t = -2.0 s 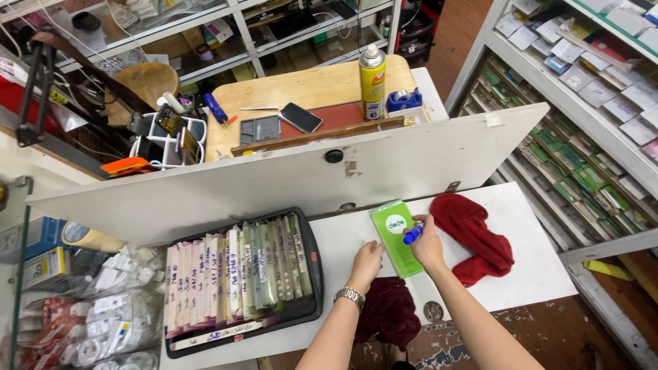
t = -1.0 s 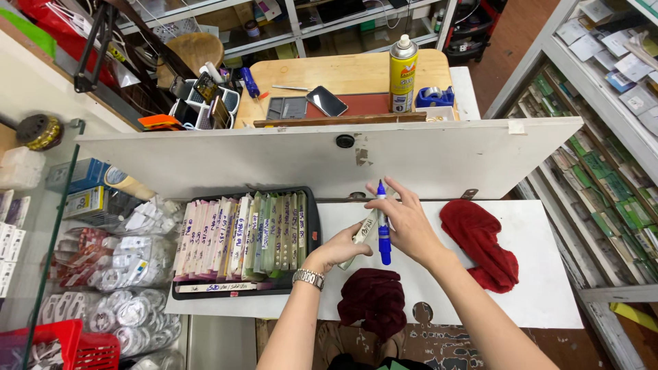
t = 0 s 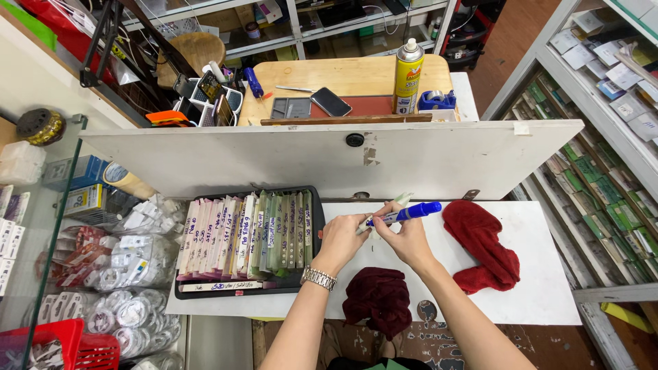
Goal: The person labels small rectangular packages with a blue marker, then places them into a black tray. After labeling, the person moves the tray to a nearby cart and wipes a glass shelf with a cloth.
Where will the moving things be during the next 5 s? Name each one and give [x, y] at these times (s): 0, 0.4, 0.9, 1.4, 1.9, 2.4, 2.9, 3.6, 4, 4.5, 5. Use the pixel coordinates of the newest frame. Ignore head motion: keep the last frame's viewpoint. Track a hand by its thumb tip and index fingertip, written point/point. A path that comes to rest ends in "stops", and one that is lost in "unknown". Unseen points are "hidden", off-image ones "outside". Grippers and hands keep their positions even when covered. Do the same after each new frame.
green rectangular package: [380, 216] [381, 215] [382, 213] [382, 214] [382, 213] [382, 212] [382, 213] [383, 213] [383, 215] [390, 242] [376, 248]
blue marker: [401, 215] [401, 215] [403, 214] [413, 210] [410, 211] [410, 209] [415, 207] [416, 205] [432, 199] [439, 213] [393, 206]
blue marker cap: [430, 208] [430, 210] [433, 211] [445, 207] [439, 207] [440, 203] [447, 202] [446, 202] [471, 196] [471, 218] [420, 190]
left hand: [369, 233]/[372, 216] [369, 233]/[372, 215] [370, 231]/[373, 216] [370, 229]/[374, 216] [371, 228]/[374, 215] [370, 228]/[376, 214] [371, 228]/[376, 213] [371, 228]/[377, 214] [371, 231]/[376, 216] [384, 251]/[393, 237] [351, 229]/[347, 220]
right hand: [374, 220]/[378, 220] [374, 220]/[378, 218] [377, 218]/[380, 216] [382, 211]/[387, 211] [382, 214]/[385, 213] [383, 213]/[387, 211] [387, 208]/[391, 207] [387, 207]/[390, 206] [402, 198]/[401, 198] [422, 204]/[415, 201] [383, 203]/[382, 208]

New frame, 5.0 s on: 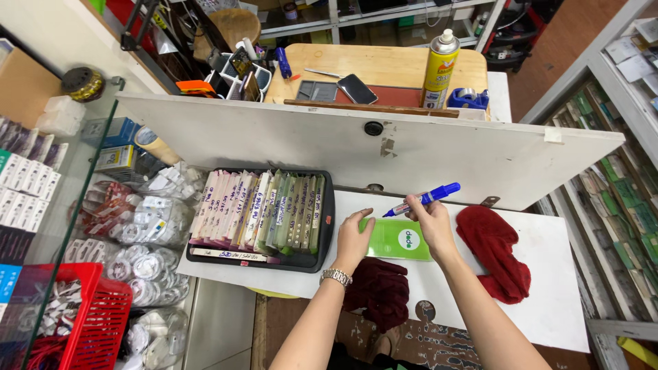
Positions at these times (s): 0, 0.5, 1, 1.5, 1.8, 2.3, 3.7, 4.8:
blue marker: [418, 201] [398, 195] [379, 233] [390, 221] [393, 184] [377, 191] [354, 191] [347, 203]
blue marker cap: [449, 189] [430, 188] [379, 201] [351, 173] [349, 176] [349, 179] [341, 171] [352, 197]
left hand: [373, 219]/[370, 210] [330, 202]/[336, 197] [377, 192]/[383, 194] [343, 166]/[351, 167] [342, 171]/[347, 174] [347, 172]/[345, 174] [340, 170]/[339, 166] [365, 233]/[358, 226]
right hand: [409, 196]/[407, 203] [391, 192]/[388, 197] [377, 213]/[375, 226] [394, 191]/[385, 214] [399, 186]/[397, 180] [383, 193]/[377, 190] [364, 198]/[356, 198] [421, 232]/[437, 221]

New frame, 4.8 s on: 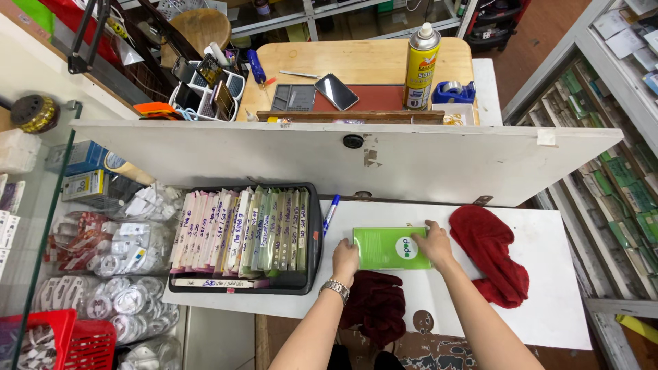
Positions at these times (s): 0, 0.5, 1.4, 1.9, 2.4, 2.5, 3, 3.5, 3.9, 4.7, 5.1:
green rectangular package: [392, 249] [373, 230] [211, 250] [229, 262] [232, 266] [233, 265] [240, 259] [240, 259] [256, 277] [495, 345] [602, 356]
black tray of labeled packages: [247, 238] [247, 238] [247, 238] [247, 238] [247, 238] [247, 238] [247, 238] [263, 254] [286, 266] [536, 357] outside
left hand: [356, 243]/[348, 235] [355, 239]/[345, 215] [161, 259]/[179, 254] [168, 256]/[162, 252] [249, 257]/[244, 233] [252, 252]/[247, 234] [180, 250]/[163, 246] [166, 245]/[188, 241] [178, 252]/[201, 249] [455, 305]/[423, 285] [575, 287]/[516, 254]
right hand: [415, 235]/[430, 221] [397, 218]/[394, 204] [232, 262]/[237, 243] [271, 224]/[287, 209] [272, 251]/[288, 223] [270, 252]/[285, 224] [331, 213]/[344, 209] [340, 221]/[333, 228] [385, 236]/[370, 248] outside outside

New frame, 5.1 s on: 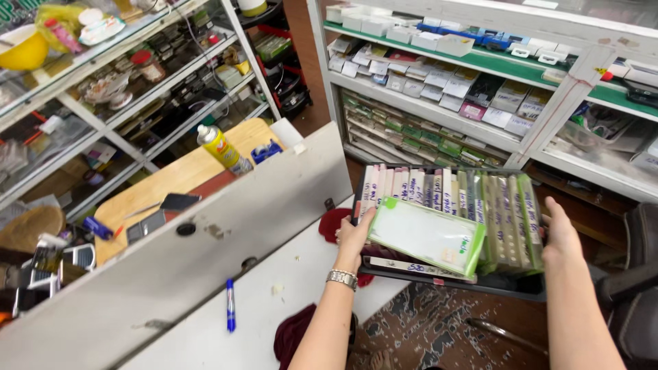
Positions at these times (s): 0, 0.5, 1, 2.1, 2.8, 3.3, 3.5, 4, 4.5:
green rectangular package: [428, 236] [433, 162] [394, 129] [306, 113] [239, 133] [226, 129] [210, 133] [197, 144] [212, 98]
black tray of labeled packages: [448, 228] [455, 149] [415, 112] [317, 92] [251, 109] [235, 105] [225, 110] [220, 122] [235, 85]
left hand: [375, 210]/[350, 216] [389, 137]/[362, 147] [345, 108]/[335, 124] [257, 103]/[260, 117] [196, 132]/[187, 149] [208, 122]/[195, 135] [209, 124]/[195, 135] [234, 145]/[224, 159] [235, 118]/[232, 121]
right hand: [548, 198]/[530, 213] [520, 133]/[511, 139] [461, 100]/[453, 106] [347, 87]/[347, 90] [274, 95]/[278, 96] [259, 96]/[264, 97] [252, 105]/[257, 104] [248, 108]/[248, 110] [267, 82]/[270, 81]

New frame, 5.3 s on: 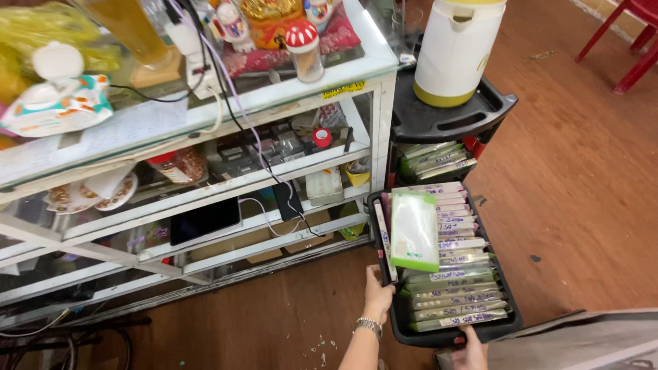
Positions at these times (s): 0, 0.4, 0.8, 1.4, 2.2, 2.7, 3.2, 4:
green rectangular package: [414, 230] [443, 236] [424, 220] [414, 205] [406, 246] [436, 212] [438, 186] [435, 180]
black tray of labeled packages: [444, 263] [460, 258] [439, 231] [437, 211] [419, 198] [422, 183] stops
left hand: [393, 288]/[384, 269] [414, 280]/[409, 262] [409, 263]/[401, 248] [405, 213]/[398, 217] [387, 270]/[383, 268] [427, 241]/[423, 233] [414, 226]/[408, 219] [399, 236]/[392, 230]
right hand: [462, 322]/[470, 312] [473, 316]/[483, 321] [463, 284]/[473, 283] [452, 249]/[463, 245] [437, 215]/[431, 216] [453, 219]/[448, 215] [460, 182]/[467, 177] [425, 217]/[419, 215]

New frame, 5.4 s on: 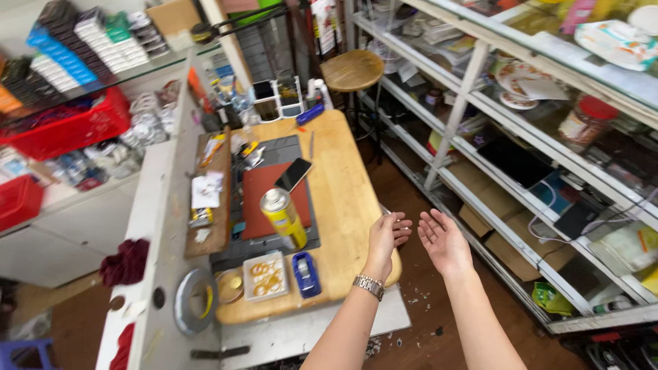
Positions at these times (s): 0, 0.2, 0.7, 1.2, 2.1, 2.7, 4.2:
dark maroon cloth: [124, 263] [124, 263] [124, 263] [124, 263] [133, 255] [112, 266] outside
left hand: [392, 214]/[403, 215] [349, 225]/[360, 223] [155, 255]/[171, 247] [12, 329]/[32, 316] [51, 294]/[69, 290] [60, 263]/[79, 260] outside
right hand: [444, 217]/[433, 215] [390, 218]/[379, 216] [196, 237]/[190, 236] [26, 307]/[32, 299] [121, 268]/[139, 262] [100, 253]/[117, 254] outside

